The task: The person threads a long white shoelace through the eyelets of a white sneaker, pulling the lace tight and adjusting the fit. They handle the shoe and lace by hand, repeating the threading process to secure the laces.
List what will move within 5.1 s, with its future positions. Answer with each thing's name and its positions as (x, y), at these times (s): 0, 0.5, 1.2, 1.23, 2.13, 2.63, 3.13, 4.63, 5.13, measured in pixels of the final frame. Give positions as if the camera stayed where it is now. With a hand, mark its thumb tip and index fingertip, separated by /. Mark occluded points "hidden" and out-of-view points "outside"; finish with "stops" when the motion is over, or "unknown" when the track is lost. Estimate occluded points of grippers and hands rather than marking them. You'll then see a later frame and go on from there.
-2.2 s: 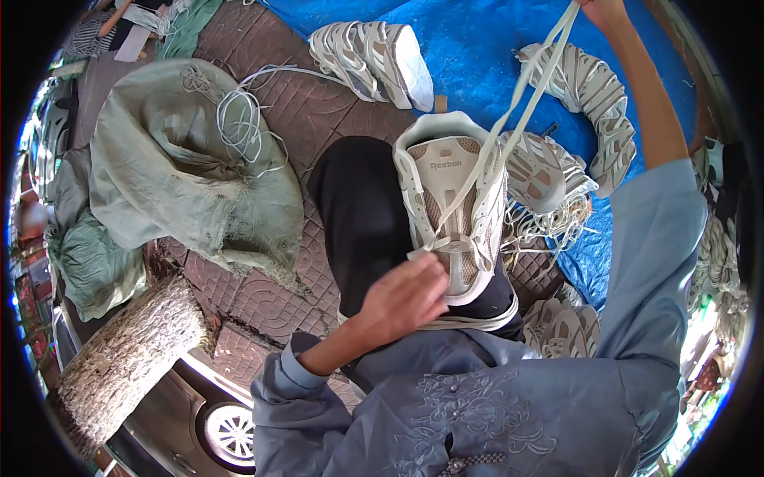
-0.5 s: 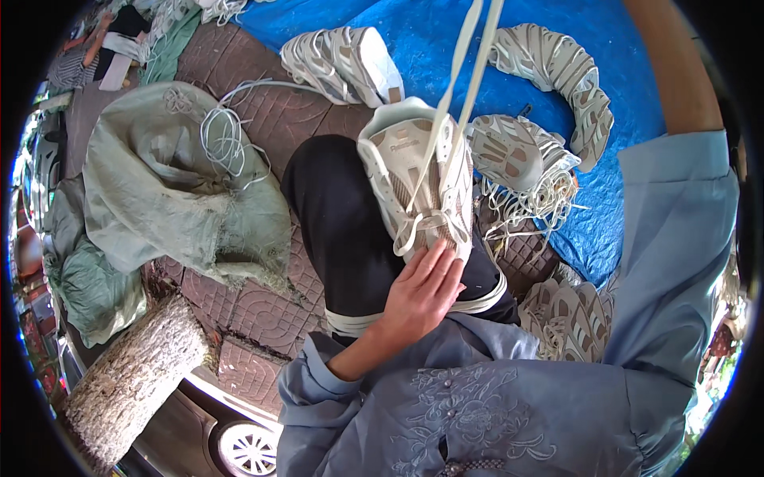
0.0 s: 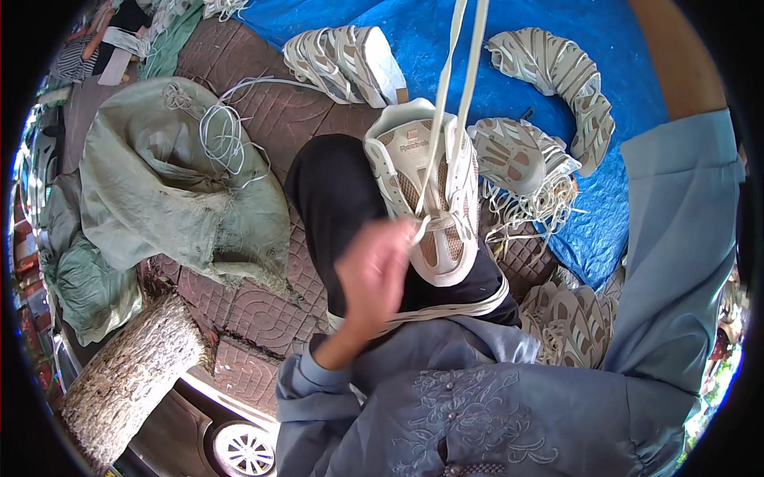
long white shoelace: hidden (414, 152) (424, 168) (423, 168) (425, 160) (428, 177) (431, 183) (411, 210) (402, 217)
left hand: (420, 243)/(420, 219) (405, 95)/(420, 116) (382, 93)/(401, 109) (383, 92)/(401, 109) (413, 108)/(423, 97) (368, 116)/(367, 116) (421, 227)/(418, 222) (400, 229)/(397, 211) (379, 216)/(377, 209)

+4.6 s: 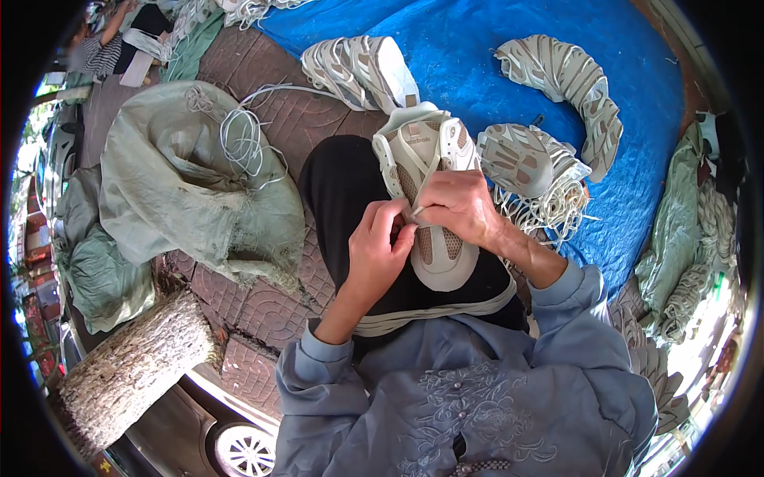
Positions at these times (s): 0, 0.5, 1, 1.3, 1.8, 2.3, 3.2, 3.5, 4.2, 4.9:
long white shoelace: (418, 205) (410, 211) (421, 217) (429, 202) (424, 209) (425, 207) (427, 201) (427, 204) (442, 185) (446, 183)
left hand: (408, 223)/(404, 206) (388, 211)/(385, 203) (409, 228)/(413, 216) (412, 234)/(409, 224) (405, 242)/(407, 232) (416, 241)/(415, 219) (397, 206)/(396, 211) (396, 208)/(398, 203) (412, 212)/(414, 193) (418, 181)/(422, 170)
right hand: (423, 217)/(431, 209) (423, 219)/(417, 207) (434, 214)/(432, 207) (452, 202)/(444, 190) (436, 214)/(431, 204) (443, 216)/(450, 212) (447, 187)/(443, 182) (445, 180)/(442, 174) (464, 124)/(469, 123) (502, 178)/(499, 164)

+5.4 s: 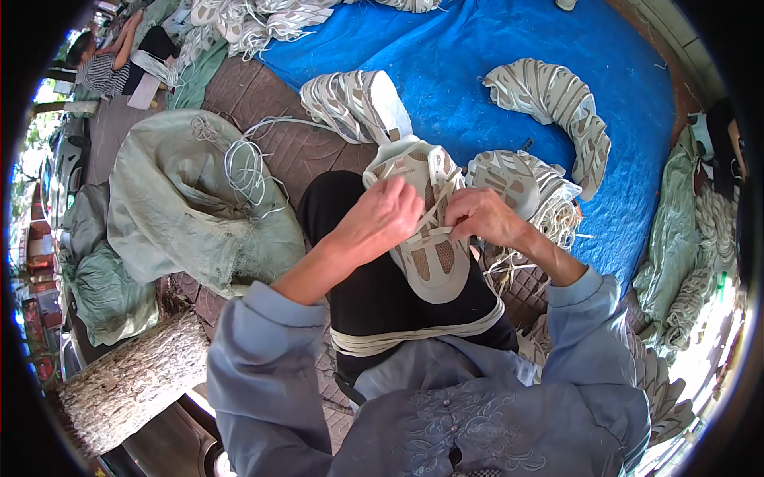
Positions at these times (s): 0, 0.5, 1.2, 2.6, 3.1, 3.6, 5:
white and beige Reebok sneaker upper: (424, 219) (419, 222) (413, 228) (422, 228) (389, 235) (417, 225) (414, 229)
long white shoelace: (431, 222) (401, 224) (407, 238) (421, 245) (388, 245) (397, 237) (404, 254)
left hand: (394, 213)/(398, 207) (289, 219)/(290, 201) (367, 236)/(370, 243) (38, 301)/(39, 297) (115, 273)/(119, 259) (387, 237)/(386, 236) (392, 247)/(386, 239)
right hand: (456, 238)/(458, 229) (474, 197)/(466, 176) (430, 235)/(415, 219) unknown

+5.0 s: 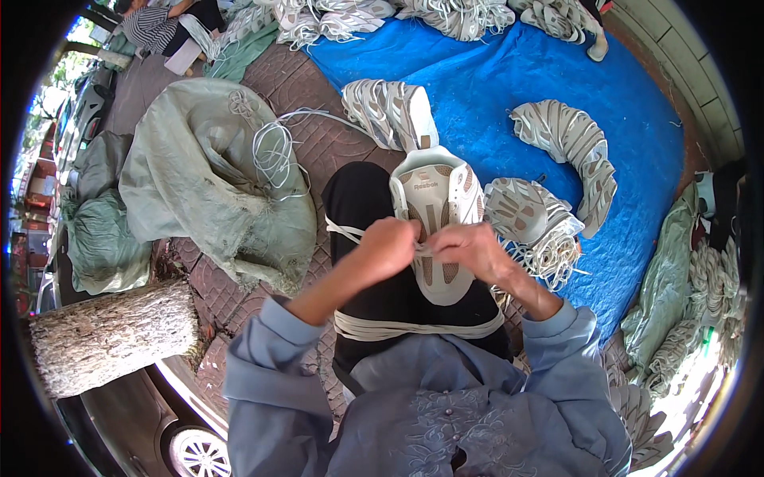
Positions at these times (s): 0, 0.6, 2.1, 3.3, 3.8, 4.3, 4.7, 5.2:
long white shoelace: (424, 248) (417, 248) (438, 239) (448, 235) (448, 235) (441, 234) (445, 237) (458, 232)
left hand: (413, 242)/(408, 234) (413, 237)/(404, 235) (439, 213)/(437, 217) (445, 215)/(446, 224) (448, 221)/(446, 222) (438, 215)/(435, 215) (441, 220)/(443, 218) (455, 221)/(451, 219)
right hand: (437, 259)/(439, 253) (427, 263)/(429, 259) (456, 251)/(457, 241) (459, 236)/(464, 228) (461, 236)/(467, 226) (446, 234)/(449, 232) (460, 228)/(463, 225) (471, 227)/(471, 223)

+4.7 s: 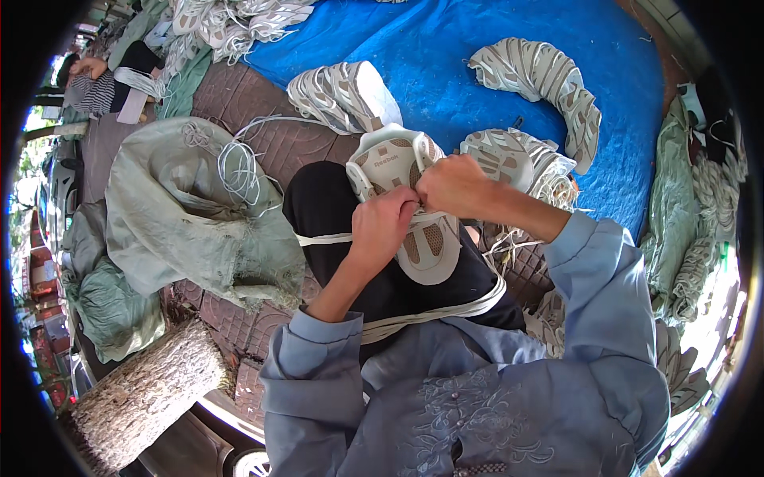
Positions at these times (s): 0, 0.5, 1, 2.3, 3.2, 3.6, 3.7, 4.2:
long white shoelace: (423, 217) (435, 209) (413, 212) (407, 195) (400, 206) (401, 195) (404, 192) (407, 204)
left hand: (412, 202)/(414, 198) (428, 197)/(423, 197) (402, 201)/(399, 194) (142, 181)/(149, 178) (387, 223)/(380, 219) (372, 210)/(370, 217) (373, 215)/(372, 219) (378, 205)/(382, 189)
right hand: (437, 203)/(439, 198) (447, 200)/(446, 196) (413, 192)/(419, 187) (537, 29)/(521, 23) (420, 186)/(408, 185) (444, 153)/(446, 152) (453, 132)/(458, 133) (440, 210)/(434, 205)

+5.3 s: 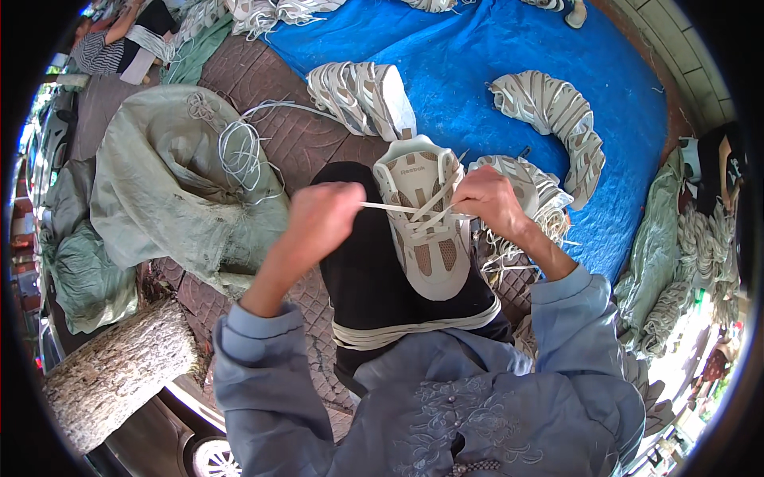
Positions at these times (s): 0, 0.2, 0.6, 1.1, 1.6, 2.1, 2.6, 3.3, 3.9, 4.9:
white and beige Reebok sneaker upper: (425, 217) (419, 223) (427, 219) (427, 218) (442, 209) (427, 220) stops
long white shoelace: (421, 215) (407, 223) (417, 214) (423, 215) (444, 218) (397, 218) (405, 231) (406, 250) (420, 239) (437, 231)
left hand: (345, 200)/(343, 201) (235, 209)/(238, 210) (244, 175)/(247, 167) (118, 207)/(120, 197) (71, 325)/(68, 318) (369, 204)/(370, 200) (391, 231)/(390, 225) (394, 240)/(389, 235) (409, 220)/(408, 219) (432, 214)/(437, 211)
right hand: (459, 210)/(463, 206) (448, 216)/(454, 214) (479, 183)/(468, 153) (603, 122)/(594, 123) (727, 171)/(723, 160) (408, 213)/(407, 209) (416, 232)/(414, 228) (415, 266)/(412, 258) (442, 251)/(438, 246) (451, 221)/(453, 218)

